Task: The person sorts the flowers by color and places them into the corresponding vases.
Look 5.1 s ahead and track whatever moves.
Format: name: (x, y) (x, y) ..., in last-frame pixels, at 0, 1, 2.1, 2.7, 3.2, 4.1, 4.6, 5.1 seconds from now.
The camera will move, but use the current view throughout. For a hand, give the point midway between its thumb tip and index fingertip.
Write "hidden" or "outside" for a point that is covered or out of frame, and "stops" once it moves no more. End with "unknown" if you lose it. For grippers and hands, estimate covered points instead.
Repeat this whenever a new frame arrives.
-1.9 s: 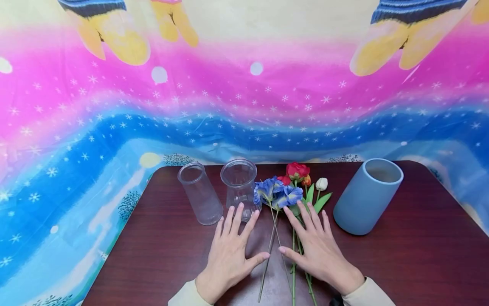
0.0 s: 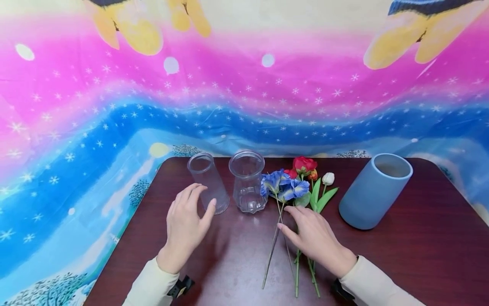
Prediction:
blue iris flower: (273, 184) (273, 184) (273, 184) (273, 184) (277, 175) (293, 156) (309, 144) (332, 136)
left hand: (212, 195) (189, 165) stops
right hand: (284, 218) (285, 222) (286, 229) (289, 227) (290, 220) (291, 206) (293, 196) (299, 184)

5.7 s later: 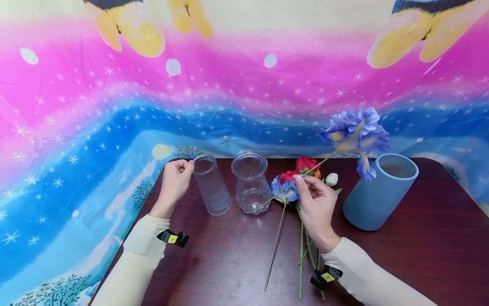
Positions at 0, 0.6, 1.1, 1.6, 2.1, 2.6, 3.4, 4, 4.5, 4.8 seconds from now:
blue iris flower: (353, 138) (360, 124) (362, 107) (344, 89) (319, 84) (288, 85) (276, 94) (251, 100) (226, 112) (219, 117)
right hand: (299, 177) (294, 164) (286, 149) (268, 135) (250, 127) (234, 127) (229, 133) (220, 143) (211, 155) (211, 163)

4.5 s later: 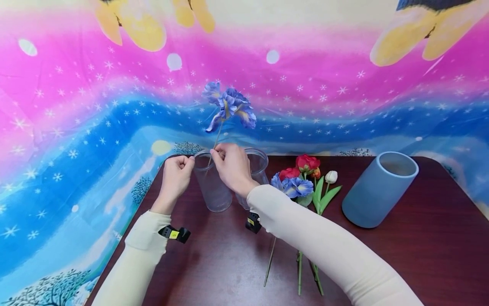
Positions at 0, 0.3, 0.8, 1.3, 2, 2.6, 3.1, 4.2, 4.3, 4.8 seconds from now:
blue iris flower: (228, 108) (220, 114) (215, 120) (211, 134) (206, 137) stops
right hand: (212, 152) (212, 160) (211, 163) (210, 161) (208, 160) (217, 162) (231, 163) (268, 178) (271, 179) (284, 190)

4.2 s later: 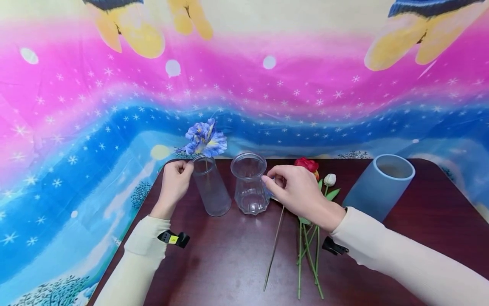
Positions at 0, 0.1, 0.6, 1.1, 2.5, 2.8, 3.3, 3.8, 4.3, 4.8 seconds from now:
blue iris flower: (291, 189) (291, 189) (291, 189) (291, 189) (291, 189) (289, 191) (288, 190) (289, 183) (293, 174) (301, 164)
right hand: (266, 181) (269, 182) (282, 193) (286, 208) (281, 232) (283, 233) (283, 230) (283, 222) (286, 215) (288, 206)

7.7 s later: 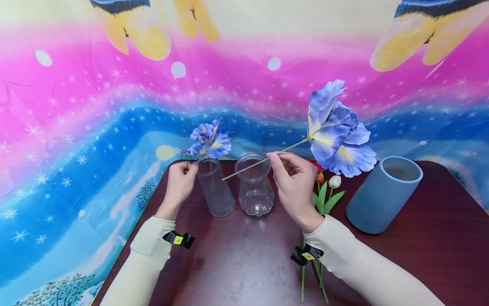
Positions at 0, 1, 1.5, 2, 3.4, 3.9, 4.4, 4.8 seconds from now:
blue iris flower: (334, 136) (287, 131) (262, 134) (240, 139) (209, 142) (196, 161) (203, 162) (203, 162)
right hand: (272, 155) (237, 150) (226, 154) (222, 152) (211, 174) (214, 180) (216, 179) (219, 180)

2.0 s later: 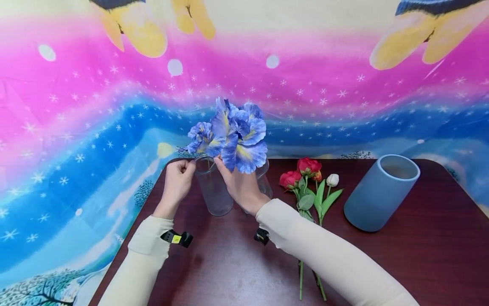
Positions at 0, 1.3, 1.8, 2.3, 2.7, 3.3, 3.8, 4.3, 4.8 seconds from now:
blue iris flower: (238, 138) (207, 141) (193, 160) (200, 161) stops
right hand: (220, 151) (209, 173) (211, 179) (214, 178) (217, 179) (226, 177) (235, 176) (246, 177) (258, 182)

